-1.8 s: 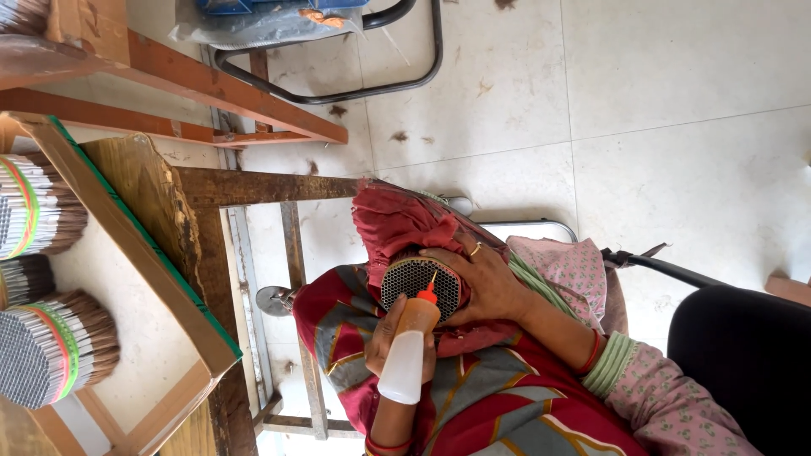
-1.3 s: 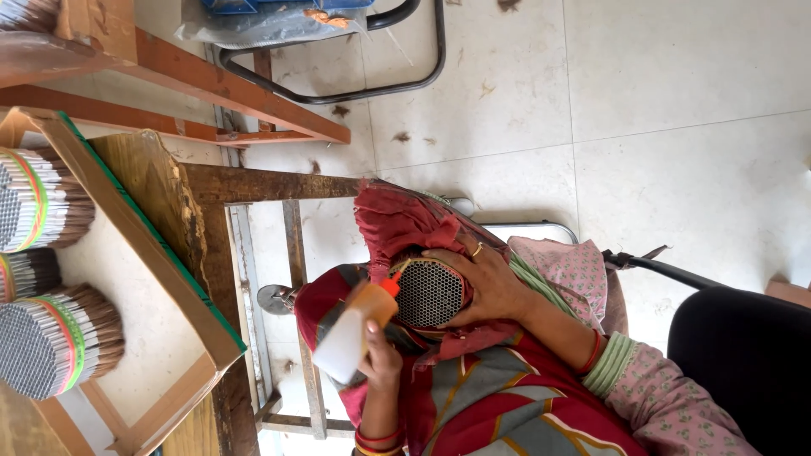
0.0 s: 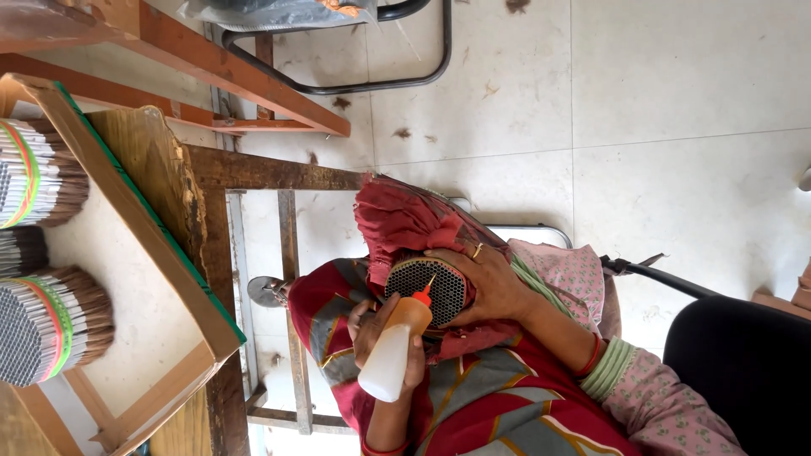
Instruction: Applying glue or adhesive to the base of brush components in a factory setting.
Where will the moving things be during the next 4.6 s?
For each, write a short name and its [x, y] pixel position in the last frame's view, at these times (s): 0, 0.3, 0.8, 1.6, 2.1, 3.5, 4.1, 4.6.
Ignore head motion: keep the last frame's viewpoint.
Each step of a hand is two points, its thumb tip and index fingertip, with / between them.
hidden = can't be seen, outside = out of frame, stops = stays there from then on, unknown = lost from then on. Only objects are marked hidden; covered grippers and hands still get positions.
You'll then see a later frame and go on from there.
glue squeeze bottle with red nozzle: [395, 346] [411, 352] [410, 352] [413, 358] [413, 360] [414, 369] stops
left hand: [420, 331]/[397, 304] [430, 332]/[402, 298] [431, 334]/[404, 305] [433, 338]/[403, 307] [436, 341]/[407, 311] [432, 345]/[403, 318] [431, 347]/[403, 320] [434, 354]/[402, 321]

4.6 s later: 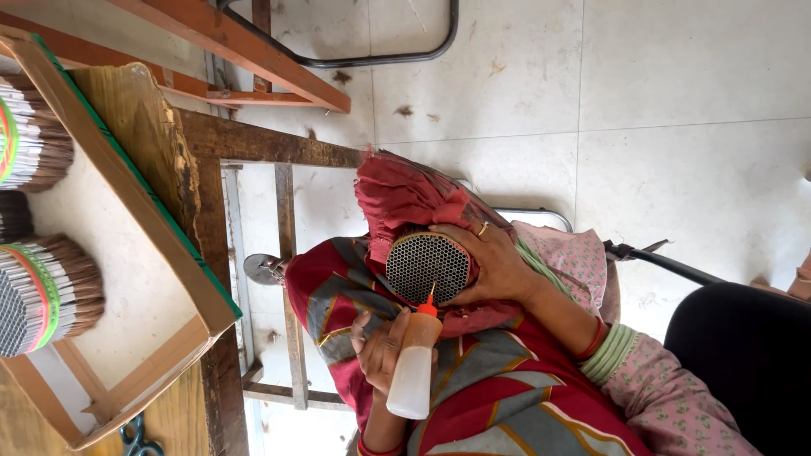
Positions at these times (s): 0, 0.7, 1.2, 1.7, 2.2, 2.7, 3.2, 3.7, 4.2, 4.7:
glue squeeze bottle with red nozzle: [414, 362] [416, 363] [418, 366] [414, 368] [415, 371] [416, 376] [423, 380] [331, 260] [379, 255] [360, 251]
round bundle of brush ferrules: [427, 269] [427, 266] [428, 264] [426, 263] [425, 263] [426, 262] [423, 263] [420, 310] [417, 318] [417, 318]
red cloth rag: [404, 196] [404, 196] [404, 196] [404, 196] [404, 196] [404, 196] [404, 196] [404, 196] [439, 259] [431, 247]
left hand: [434, 344]/[402, 309] [434, 346]/[403, 314] [434, 346]/[403, 315] [433, 350]/[402, 318] [432, 352]/[402, 322] [430, 355]/[402, 326] [429, 357]/[406, 330] [329, 258]/[351, 247] [376, 250]/[398, 252] [357, 245]/[386, 243]
right hand: [442, 303]/[435, 227] [442, 301]/[436, 224] [442, 300]/[436, 223] [441, 299]/[435, 222] [441, 298]/[433, 221] [441, 298]/[434, 221] [439, 300]/[431, 220] [459, 331]/[427, 260] [447, 261]/[449, 224] [452, 236]/[453, 223]

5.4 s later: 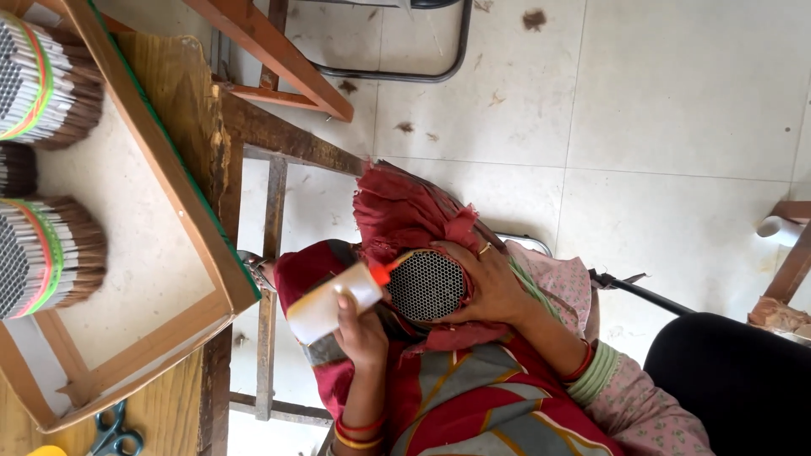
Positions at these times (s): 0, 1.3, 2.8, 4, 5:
glue squeeze bottle with red nozzle: [340, 301] [422, 337] [427, 347] [429, 350] [429, 356]
round bundle of brush ferrules: [426, 286] [437, 281] [435, 278] [436, 274] [436, 269]
left hand: [341, 297]/[353, 272] [446, 317]/[415, 286] [451, 328]/[421, 300] [449, 330]/[419, 302] [453, 340]/[419, 307]
right hand: [439, 320]/[439, 244] [450, 316]/[448, 242] [452, 313]/[448, 237] [450, 308]/[449, 233] [449, 304]/[450, 227]

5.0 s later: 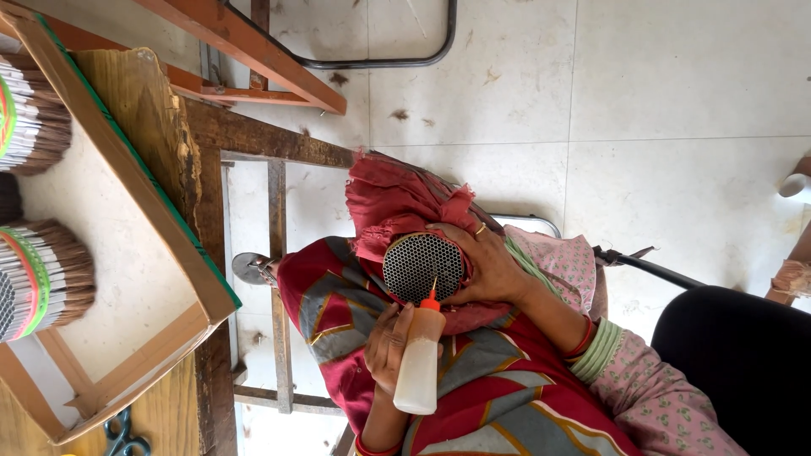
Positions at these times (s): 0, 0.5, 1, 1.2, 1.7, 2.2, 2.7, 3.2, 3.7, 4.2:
glue squeeze bottle with red nozzle: [421, 357] [421, 360] [422, 363] [424, 359] [425, 361] [425, 365] [424, 366] [423, 368] [415, 362] [383, 320]
left hand: [444, 339]/[408, 308] [444, 340]/[408, 309] [441, 342]/[408, 308] [438, 338]/[409, 310] [435, 339]/[407, 310] [436, 344]/[408, 313] [434, 345]/[408, 317] [435, 350]/[406, 316] [436, 343]/[408, 308] [405, 308]/[394, 287]

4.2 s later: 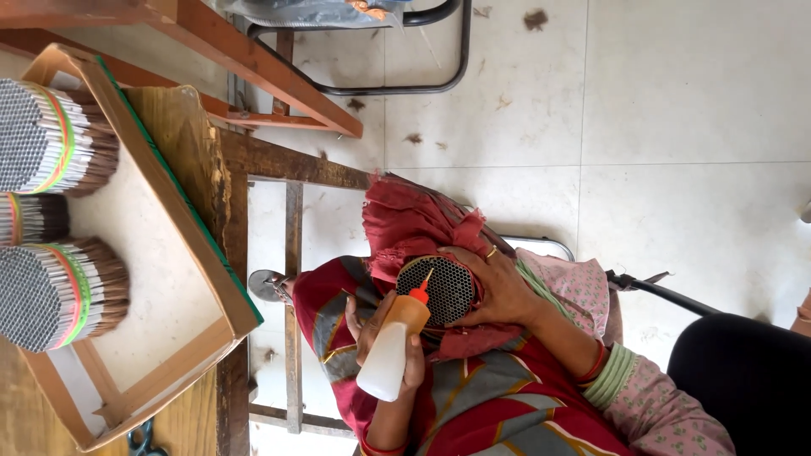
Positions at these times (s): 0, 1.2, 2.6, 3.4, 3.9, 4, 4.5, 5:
glue squeeze bottle with red nozzle: [394, 345] [417, 342] [418, 351] [419, 354] [418, 348] [418, 346] [413, 356] [417, 357]
left hand: [416, 333]/[405, 312] [436, 323]/[405, 291] [437, 332]/[407, 302] [436, 336]/[407, 305] [435, 325]/[405, 298] [434, 326]/[407, 299] [433, 335]/[407, 305] [436, 335]/[406, 307]

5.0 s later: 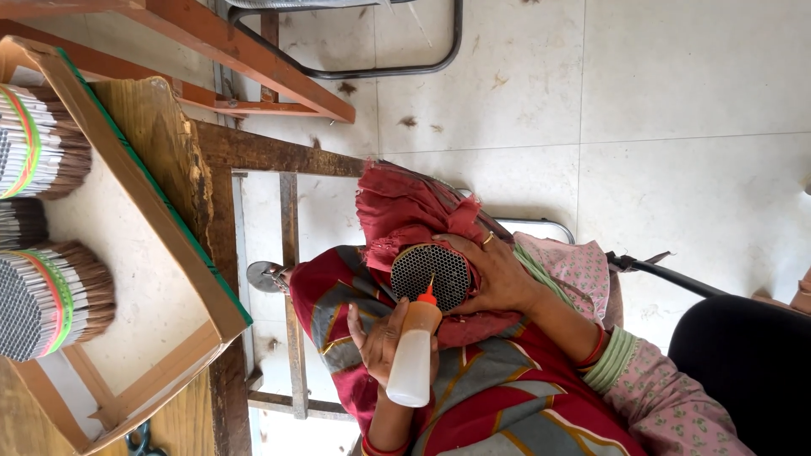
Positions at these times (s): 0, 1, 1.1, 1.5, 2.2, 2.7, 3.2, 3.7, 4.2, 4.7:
glue squeeze bottle with red nozzle: [414, 351] [416, 355] [417, 356] [415, 356] [419, 360] [420, 363] [420, 370] [422, 372] stops
left hand: [433, 329]/[404, 300] [436, 336]/[406, 305] [434, 333]/[406, 305] [435, 337]/[406, 306] [438, 340]/[407, 310] [439, 344]/[409, 315] [439, 349]/[407, 318] [439, 353]/[407, 320] [439, 354]/[408, 322] [440, 356]/[410, 326]

